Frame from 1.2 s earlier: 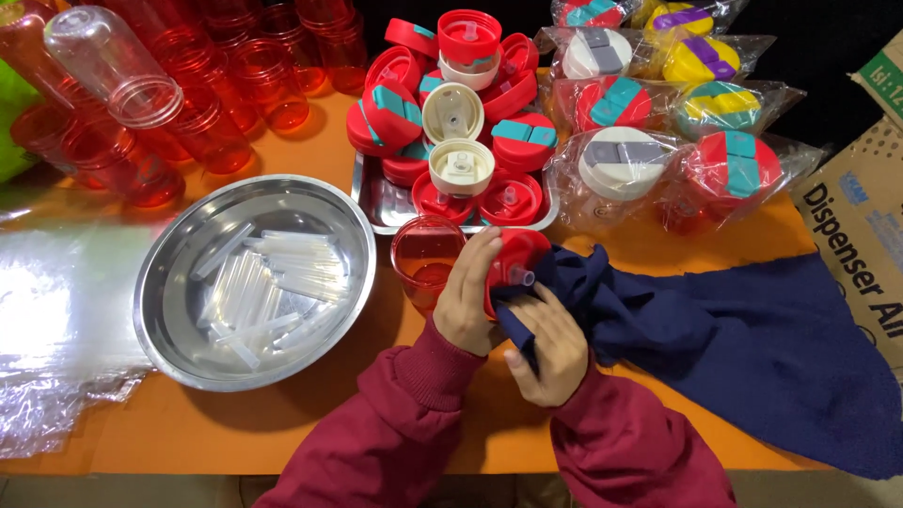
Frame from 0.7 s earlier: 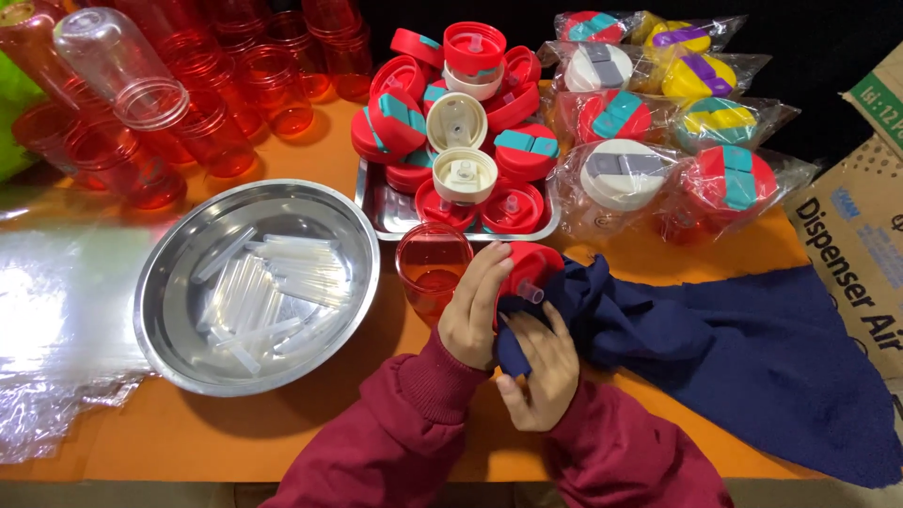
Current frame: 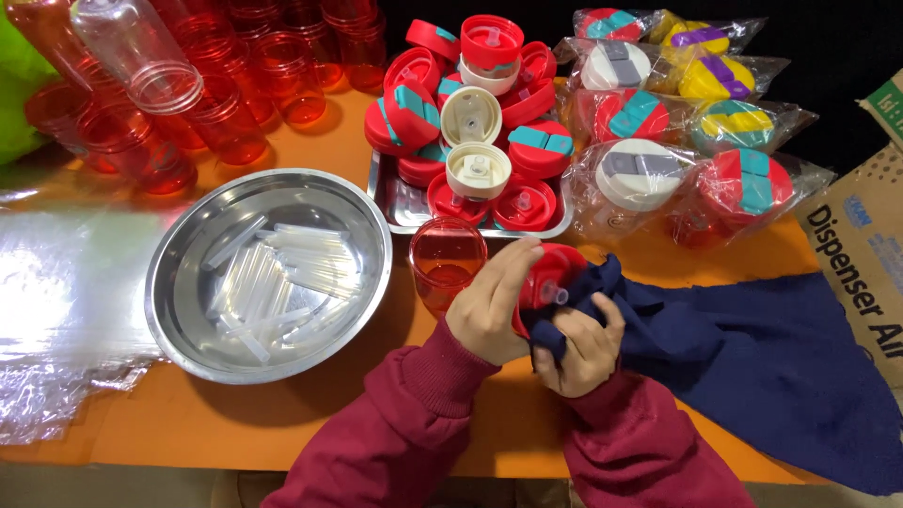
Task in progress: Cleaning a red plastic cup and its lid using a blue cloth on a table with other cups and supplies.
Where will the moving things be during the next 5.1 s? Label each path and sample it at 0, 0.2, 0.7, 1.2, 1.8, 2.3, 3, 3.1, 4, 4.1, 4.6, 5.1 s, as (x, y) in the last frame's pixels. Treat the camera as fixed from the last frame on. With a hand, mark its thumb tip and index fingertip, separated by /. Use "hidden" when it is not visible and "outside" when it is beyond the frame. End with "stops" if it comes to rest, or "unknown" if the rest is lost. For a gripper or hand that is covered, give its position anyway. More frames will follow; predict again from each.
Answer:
red plastic lid with clear spout: (549, 286) (528, 288) (544, 292) (543, 290) (541, 304) (538, 299) (546, 283) (554, 274) (543, 289) stops
left hand: (551, 292)/(543, 243) (559, 338)/(533, 229) (523, 313)/(552, 252) (502, 248)/(548, 263) (516, 247)/(551, 276) (503, 242)/(546, 269) (506, 271)/(537, 289) (533, 290)/(544, 263) (501, 269)/(516, 276) (501, 269)/(514, 280) (501, 271)/(515, 273) (502, 260)/(498, 299)
right hand: (538, 351)/(543, 325) (562, 332)/(559, 303) (536, 359)/(524, 344) (530, 340)/(540, 326) (533, 367)/(566, 325) (527, 360)/(557, 330) (540, 336)/(561, 320) (539, 331)/(550, 317) (534, 341)/(538, 330) (543, 350)/(553, 309) (559, 340)/(564, 338) (548, 372)/(528, 324)

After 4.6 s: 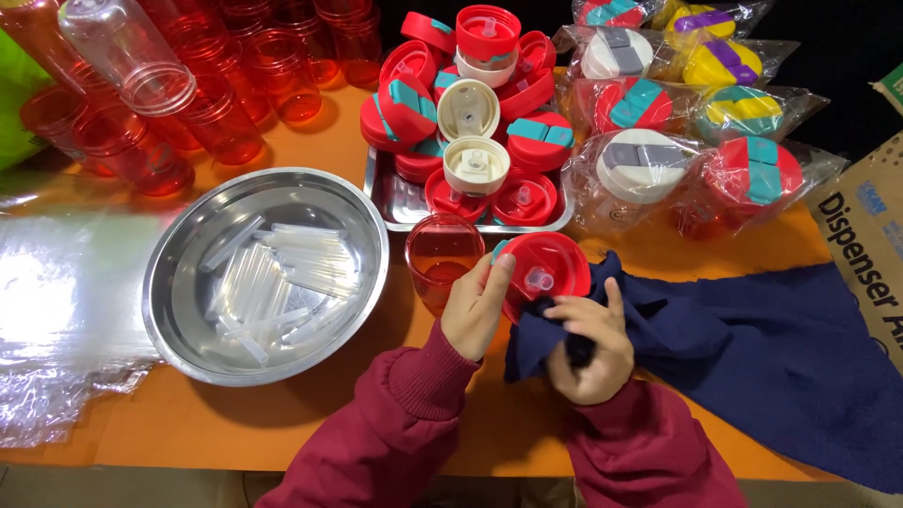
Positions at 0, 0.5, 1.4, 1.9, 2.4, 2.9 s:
left hand: (501, 264)/(516, 265) (502, 252)/(497, 292) (532, 274)/(539, 261) (512, 266)/(525, 289) (516, 270)/(511, 312) (534, 285)/(544, 264)
right hand: (559, 334)/(564, 332) (547, 367)/(527, 318) (546, 327)/(551, 306) (537, 342)/(559, 302) (543, 343)/(559, 305) (536, 321)/(542, 311)

